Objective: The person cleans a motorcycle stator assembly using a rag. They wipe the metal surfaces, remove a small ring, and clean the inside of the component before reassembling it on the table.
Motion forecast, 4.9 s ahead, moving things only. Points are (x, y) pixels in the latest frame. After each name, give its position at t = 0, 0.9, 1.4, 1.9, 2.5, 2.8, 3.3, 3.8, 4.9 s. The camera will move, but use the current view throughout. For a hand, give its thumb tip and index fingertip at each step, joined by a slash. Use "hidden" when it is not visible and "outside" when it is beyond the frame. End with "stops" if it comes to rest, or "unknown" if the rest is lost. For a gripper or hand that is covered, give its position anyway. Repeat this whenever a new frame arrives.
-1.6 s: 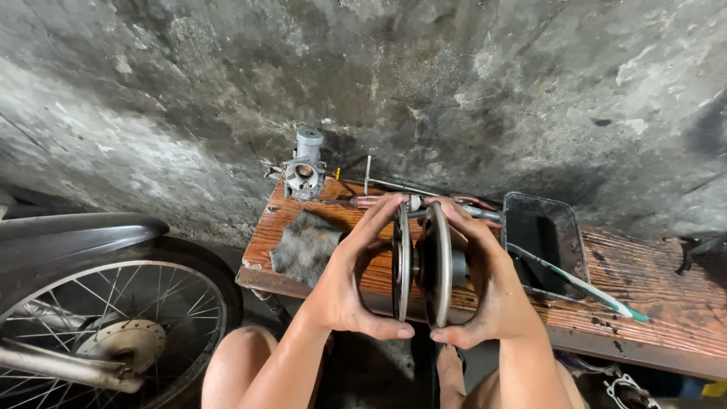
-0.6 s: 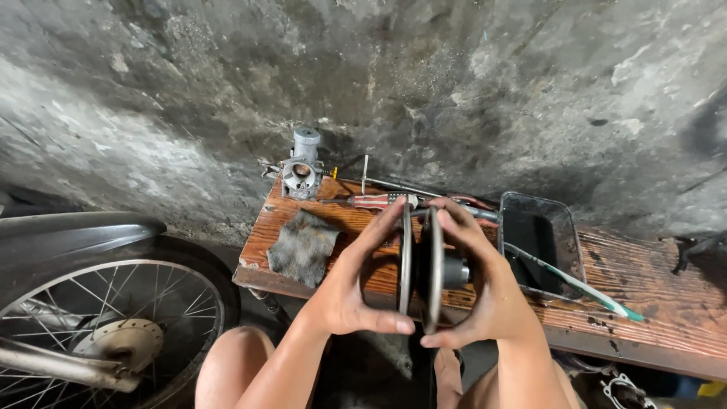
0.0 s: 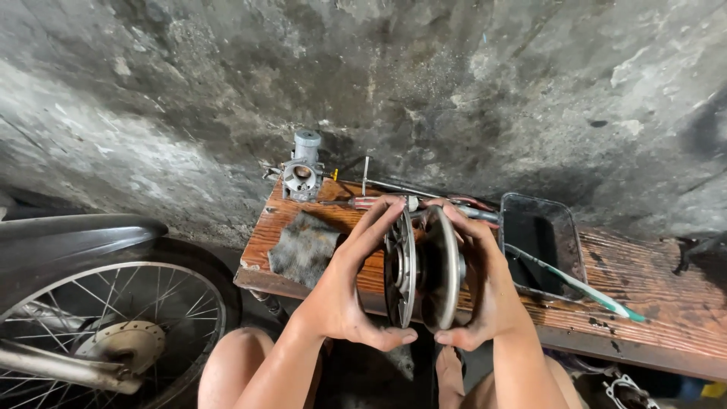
metal double-disc pulley assembly: (425, 268) (416, 269) (415, 270) (420, 272) (419, 272) (425, 274) (418, 271) (429, 273) (411, 254)
left hand: (405, 337)/(407, 206) (395, 334)/(390, 205) (400, 329)/(401, 203) (403, 345)/(401, 213) (401, 330)/(406, 202) (408, 343)/(409, 211) (403, 324)/(408, 204) (434, 340)/(411, 207) (388, 295)/(394, 192)
right hand: (439, 338)/(441, 214) (426, 336)/(432, 214) (415, 346)/(420, 225) (431, 347)/(438, 216) (415, 345)/(426, 230) (440, 341)/(445, 218) (414, 350)/(424, 225) (493, 257)/(447, 215) (419, 283)/(430, 232)

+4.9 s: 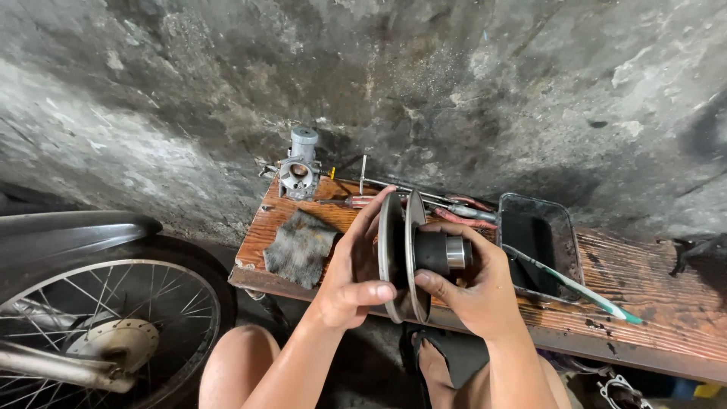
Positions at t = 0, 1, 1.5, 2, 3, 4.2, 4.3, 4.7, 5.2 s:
metal double-disc pulley assembly: (411, 253) (400, 237) (392, 234) (406, 241) (420, 256) (333, 244) (325, 245) (246, 239) (264, 237)
dirty grey rag: (299, 247) (299, 247) (299, 247) (299, 247) (299, 247) (299, 247) (299, 247) (299, 247) (357, 240)
left hand: (389, 294)/(395, 191) (346, 229)/(386, 216) (375, 261)/(347, 197) (442, 292)/(365, 216) (441, 324)/(390, 235) (262, 230)/(309, 212) (254, 238)/(304, 215) (150, 244)/(217, 197) (176, 241)/(246, 195)
right hand: (418, 282)/(431, 231) (392, 293)/(466, 195) (432, 305)/(449, 189) (489, 232)/(411, 219) (439, 256)/(416, 262) (367, 207)/(371, 192) (358, 203)/(362, 194) (337, 246)/(337, 232) (392, 208)/(394, 202)

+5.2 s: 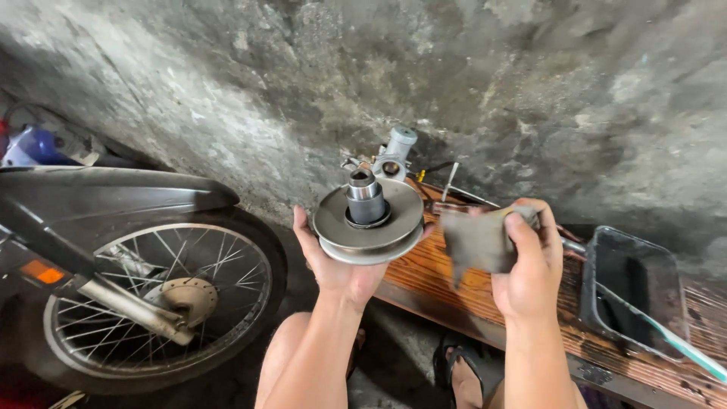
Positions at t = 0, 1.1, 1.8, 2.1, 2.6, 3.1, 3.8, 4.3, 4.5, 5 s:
metal double-disc pulley assembly: (368, 218) (437, 238) (431, 239) (428, 232) (445, 244) (466, 262) (480, 264) (512, 266) (492, 275) (456, 243)
dirty grey rag: (479, 241) (498, 276) (499, 265) (519, 277) (520, 284) (519, 232) (533, 235) (579, 227) (576, 224) (586, 270)
left hand: (296, 204)/(355, 175) (386, 228)/(413, 211) (377, 227)/(404, 214) (375, 224)/(405, 206) (393, 218)/(417, 199) (450, 207)/(457, 192) (467, 256)/(455, 195) (461, 254)/(481, 210) (444, 236)/(480, 242) (406, 216)/(442, 202)
right hand: (505, 217)/(507, 211) (492, 280)/(494, 269) (505, 267)/(498, 259) (530, 259)/(532, 250) (533, 250)/(537, 232) (458, 335)/(499, 220) (468, 325)/(512, 225) (532, 336)/(543, 215) (494, 352)/(538, 218) (596, 263)/(618, 248)

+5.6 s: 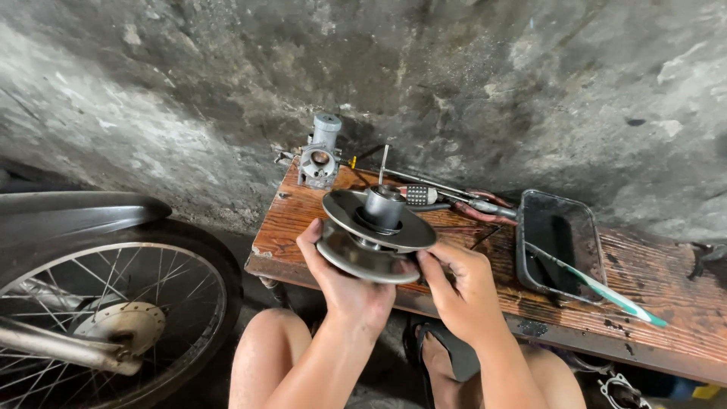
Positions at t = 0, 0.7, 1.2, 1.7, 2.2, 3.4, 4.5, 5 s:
metal double-disc pulley assembly: (375, 233) (363, 237) (372, 238) (390, 241) (413, 226) (378, 226) (368, 231) (380, 232)
dirty grey rag: (409, 264) (385, 254) (392, 258) (428, 279) (441, 253) (389, 247) (441, 265) (383, 265)
left hand: (313, 225)/(351, 203) (314, 254)/(327, 208) (335, 259)/(329, 210) (373, 276)/(328, 213) (358, 233)/(406, 206) (352, 240)/(336, 205) (298, 256)/(332, 209) (356, 253)/(336, 210)
right hand: (424, 259)/(410, 241) (403, 287)/(398, 246) (404, 289)/(406, 253) (417, 285)/(419, 252) (439, 262)/(436, 237) (410, 279)/(409, 254) (438, 269)/(442, 247) (411, 297)/(399, 267)

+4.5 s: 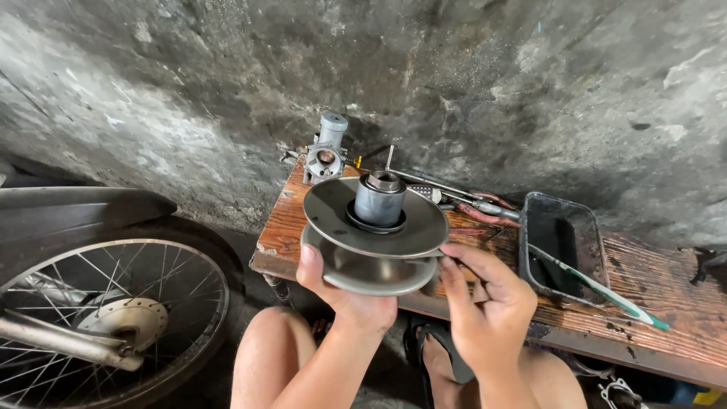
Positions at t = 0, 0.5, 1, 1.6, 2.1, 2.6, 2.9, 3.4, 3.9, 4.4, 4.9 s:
metal double-disc pulley assembly: (374, 231) (386, 232) (367, 224) (375, 226) (407, 228) (400, 238) (344, 220) (272, 221) (324, 248) (346, 254) (354, 276)
dirty grey rag: (445, 266) (389, 263) (424, 297) (470, 262) (456, 249) (456, 256) (474, 243) (403, 183) (370, 193) (365, 197) (365, 197)
left hand: (305, 254)/(338, 208) (362, 252)/(342, 210) (313, 221)/(331, 198) (349, 224)/(330, 183) (393, 232)/(354, 183) (375, 252)/(350, 179) (265, 226)/(311, 180) (176, 235)/(219, 184) (246, 242)/(296, 210) (290, 242)/(322, 223) (300, 231)/(348, 232)
right hand: (442, 271)/(447, 248) (416, 296)/(405, 266) (454, 283)/(444, 270) (504, 240)/(507, 226) (444, 268)/(458, 254) (440, 286)/(453, 271) (484, 263)/(498, 216) (409, 201)/(417, 162) (399, 189)/(401, 162) (337, 328)/(362, 193) (375, 367)/(356, 209)

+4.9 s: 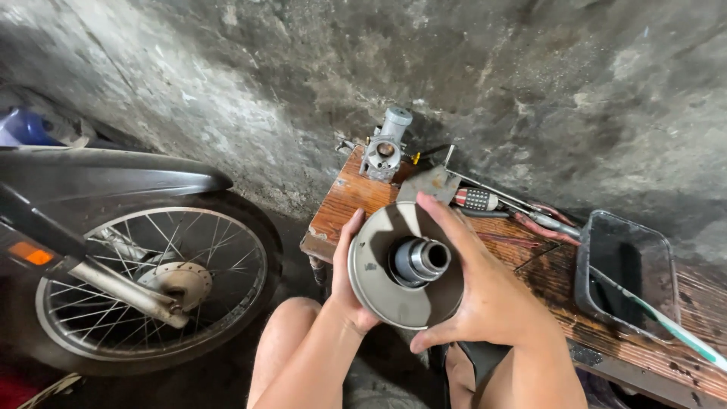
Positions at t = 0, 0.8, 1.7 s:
metal double-disc pulley assembly: (407, 265) (339, 256) (359, 216)
left hand: (358, 214)/(404, 222) (274, 243)/(303, 223) (314, 193)/(319, 169)
right hand: (418, 357)/(421, 199) (380, 240)/(390, 285) (397, 208)/(393, 224)

